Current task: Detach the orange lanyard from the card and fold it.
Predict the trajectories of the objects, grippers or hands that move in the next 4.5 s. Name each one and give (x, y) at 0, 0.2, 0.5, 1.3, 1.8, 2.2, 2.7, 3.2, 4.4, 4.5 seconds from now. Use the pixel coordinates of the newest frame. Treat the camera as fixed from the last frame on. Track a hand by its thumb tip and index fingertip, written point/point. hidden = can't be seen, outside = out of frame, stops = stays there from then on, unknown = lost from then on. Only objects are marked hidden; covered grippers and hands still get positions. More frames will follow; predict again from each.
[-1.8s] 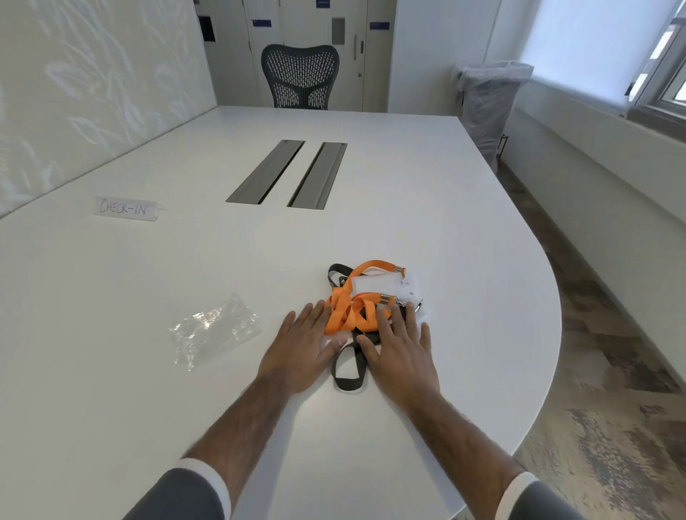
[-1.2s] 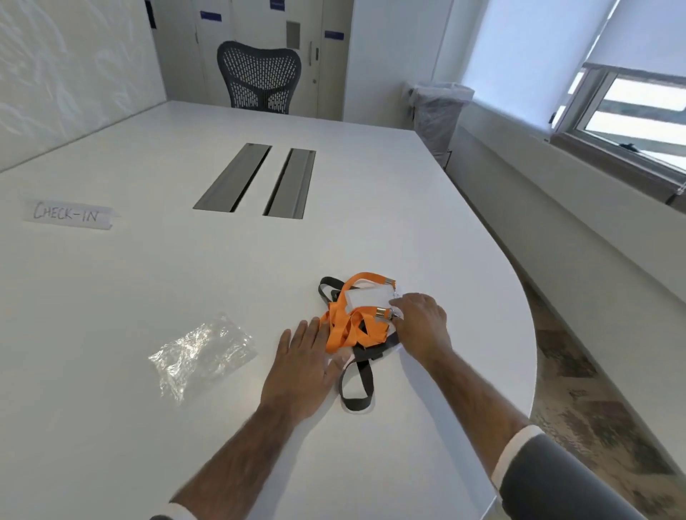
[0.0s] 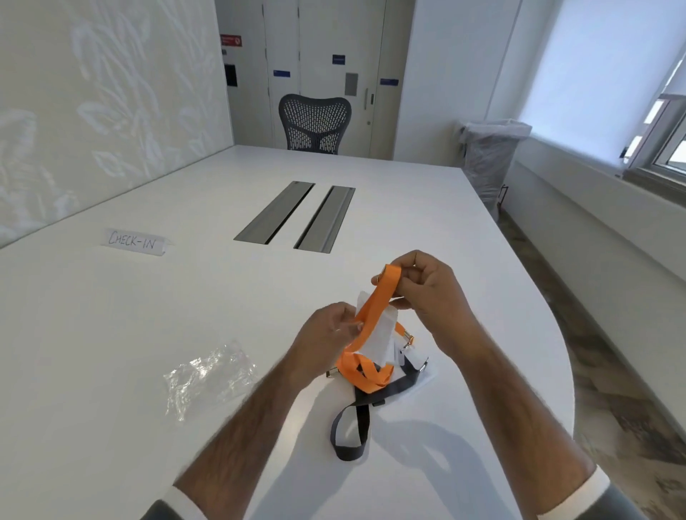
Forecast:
orange lanyard with name card: (374, 319) (360, 310) (355, 294) (355, 220) (388, 260) (374, 306) (347, 346) (366, 278) (344, 359) (349, 349)
left hand: (361, 319)/(361, 319) (345, 299)/(343, 300) (336, 271)/(339, 262) (394, 313)/(396, 294) (333, 309)/(332, 332) (306, 266)/(304, 299) (319, 282)/(333, 279) (364, 365)/(356, 343) (326, 291)/(339, 283) (327, 310)/(342, 305)
right hand: (393, 280)/(390, 275) (392, 279)/(384, 272) (385, 247)/(380, 256) (383, 225)/(379, 230) (419, 243)/(415, 248) (394, 281)/(392, 295) (378, 322)/(377, 337) (404, 275)/(397, 285) (371, 346)/(372, 356) (377, 339)/(379, 349)

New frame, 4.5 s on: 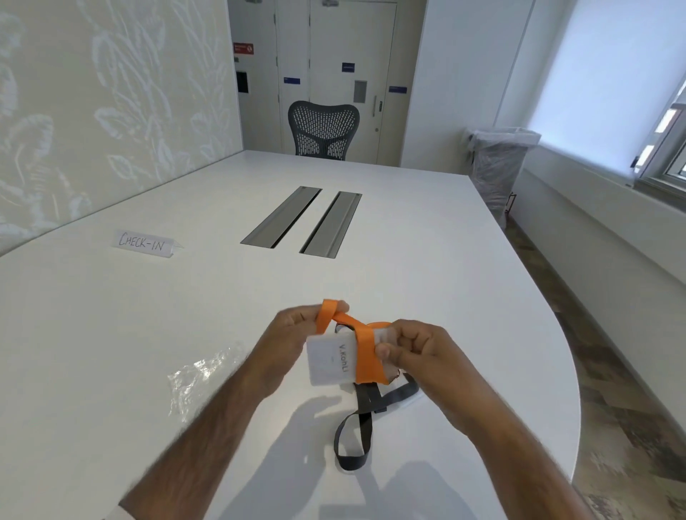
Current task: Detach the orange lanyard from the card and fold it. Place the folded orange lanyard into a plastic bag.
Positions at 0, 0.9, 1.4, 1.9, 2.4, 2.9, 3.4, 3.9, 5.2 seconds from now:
orange lanyard with name card: (352, 355) (369, 347) (358, 370) (348, 386) (297, 466) (276, 490) (269, 481) (270, 479) (222, 472)
left hand: (330, 315)/(345, 310) (360, 358)/(368, 362) (358, 363)/(355, 335) (345, 362)/(333, 356) (301, 438)/(295, 440) (284, 452)/(280, 447) (281, 445)/(275, 445) (279, 434)/(270, 437) (209, 408)/(202, 365)
right hand: (379, 345)/(382, 356) (389, 341)/(391, 361) (371, 362)/(383, 382) (359, 368)/(356, 371) (323, 437)/(323, 422) (302, 449)/(298, 436) (269, 496)/(280, 439) (260, 499)/(278, 442) (234, 369)/(241, 362)

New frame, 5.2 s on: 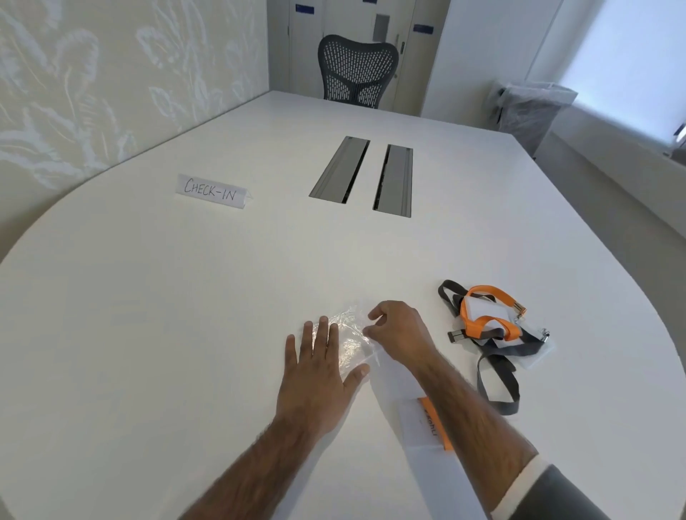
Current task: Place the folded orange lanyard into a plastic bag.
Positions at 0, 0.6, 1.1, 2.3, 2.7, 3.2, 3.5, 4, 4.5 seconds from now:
clear plastic bag: (353, 339) (339, 340) (355, 345) (366, 345) (371, 336) (372, 345) (375, 357) (374, 366) (366, 372)
left hand: (360, 365)/(330, 322) (366, 358)/(334, 273) (369, 358)/(340, 285) (395, 383)/(354, 299) (374, 353)/(366, 372) (388, 368)/(360, 354) (396, 400)/(373, 300) (388, 389)/(386, 309) (379, 383)/(369, 306)
right hand: (369, 328)/(371, 320) (349, 334)/(346, 339) (358, 351)/(342, 351) (387, 336)/(387, 335) (376, 347)/(378, 342) (399, 339)/(383, 336) (383, 343)/(373, 342) (375, 336)/(376, 367) (368, 344)/(362, 363)

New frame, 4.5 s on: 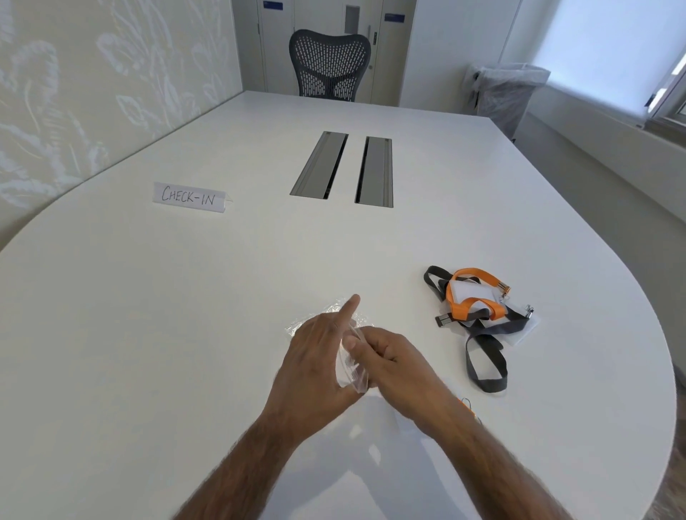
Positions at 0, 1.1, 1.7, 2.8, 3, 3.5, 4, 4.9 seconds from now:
orange lanyard with name card: (467, 409) (428, 378) (409, 373) (390, 348) (384, 341) (381, 352) (376, 349) (367, 360)
clear plastic bag: (353, 362) (338, 353) (334, 350) (354, 361) (351, 356) (362, 359) stops
left hand: (367, 372)/(351, 297) (363, 372)/(336, 292) (357, 368)/(331, 289) (374, 384)/(354, 288) (385, 387)/(352, 282) (396, 391)/(362, 279) (391, 385)/(364, 291) (403, 386)/(367, 282)
right hand: (352, 335)/(348, 354) (422, 387)/(436, 367) (410, 383)/(397, 343) (380, 336)/(373, 317) (378, 328)/(372, 308) (369, 321)/(374, 320) (365, 323)/(381, 310) (368, 325)/(371, 347)

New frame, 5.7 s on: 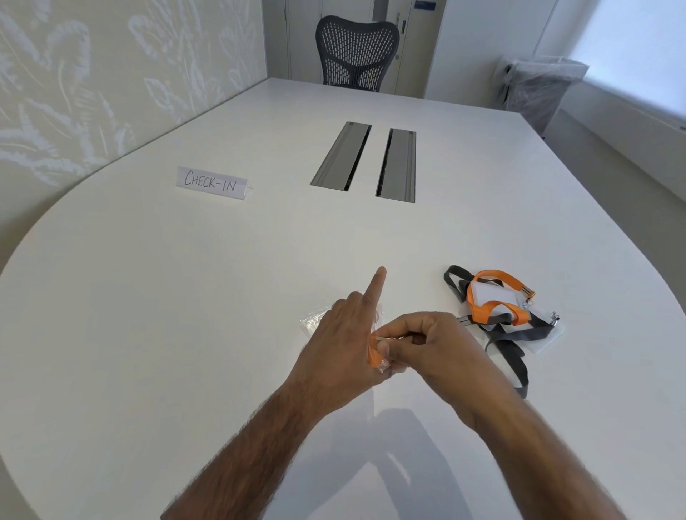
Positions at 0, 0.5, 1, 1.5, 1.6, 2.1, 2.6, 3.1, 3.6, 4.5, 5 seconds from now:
orange lanyard with name card: (376, 352) (378, 350) (376, 356) (370, 353) (364, 358) (356, 350) (355, 346) (358, 344) (365, 360) (353, 354) (353, 358)
clear plastic bag: (375, 352) (378, 352) (375, 354) (365, 357) (360, 361) (353, 352) (353, 353) (357, 345) (362, 365) (351, 357) (351, 364)
left hand: (400, 358)/(376, 270) (399, 362)/(381, 269) (392, 361)/(381, 270) (388, 340)/(385, 303) (376, 321)/(379, 328) (358, 306)/(358, 317) (343, 294)/(358, 304) (344, 295)/(354, 312) (368, 308)/(363, 317) (364, 295)/(352, 306) (361, 293)/(359, 308)
right hand: (381, 345)/(371, 344) (387, 331)/(385, 332) (376, 350)/(378, 345) (389, 342)/(392, 336) (391, 337)/(397, 333) (395, 333)/(390, 333) (395, 330)/(370, 304) (390, 329)/(381, 331) (395, 320)/(400, 330) (377, 348)/(361, 330) (380, 342)/(364, 326)

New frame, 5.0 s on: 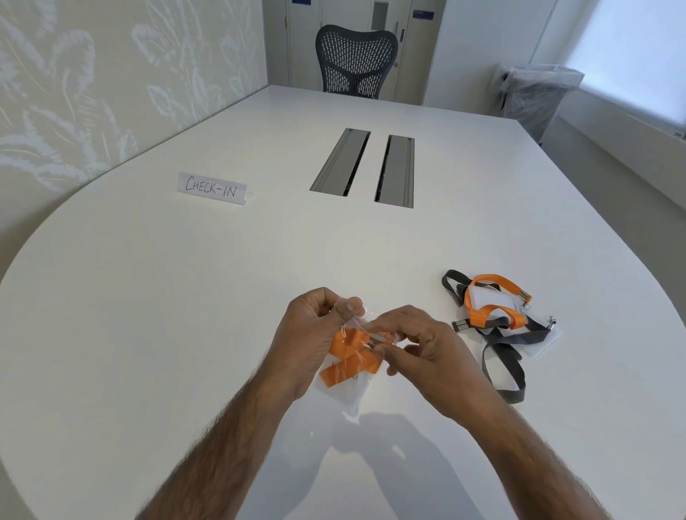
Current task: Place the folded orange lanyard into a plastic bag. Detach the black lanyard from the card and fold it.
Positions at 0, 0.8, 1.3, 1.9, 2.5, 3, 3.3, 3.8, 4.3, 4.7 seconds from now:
orange lanyard with name card: (352, 360) (362, 368) (358, 366) (333, 398) (279, 384) (268, 385) (262, 385) stops
clear plastic bag: (349, 367) (360, 375) (356, 373) (332, 407) (275, 394) (241, 394) stops
black lanyard with card: (509, 339) (509, 339) (509, 339) (509, 339) (509, 339) (509, 339) (509, 339) (509, 339) (524, 334) (532, 312)
left hand: (358, 296)/(357, 312) (367, 324)/(363, 336) (371, 320)/(360, 333) (349, 347)/(329, 367) (294, 340)/(286, 339) (312, 341)/(294, 307) (381, 349)/(360, 301) (505, 343)/(477, 304) (541, 347)/(530, 320) (557, 308)/(562, 309)
right hand: (377, 345)/(362, 329) (386, 340)/(388, 332) (387, 339)/(382, 345) (358, 362)/(359, 372) (311, 372)/(313, 385) (313, 373)/(318, 380) (370, 392)/(368, 397) (520, 359)/(514, 362) (559, 338)/(534, 328) (551, 311)/(543, 307)

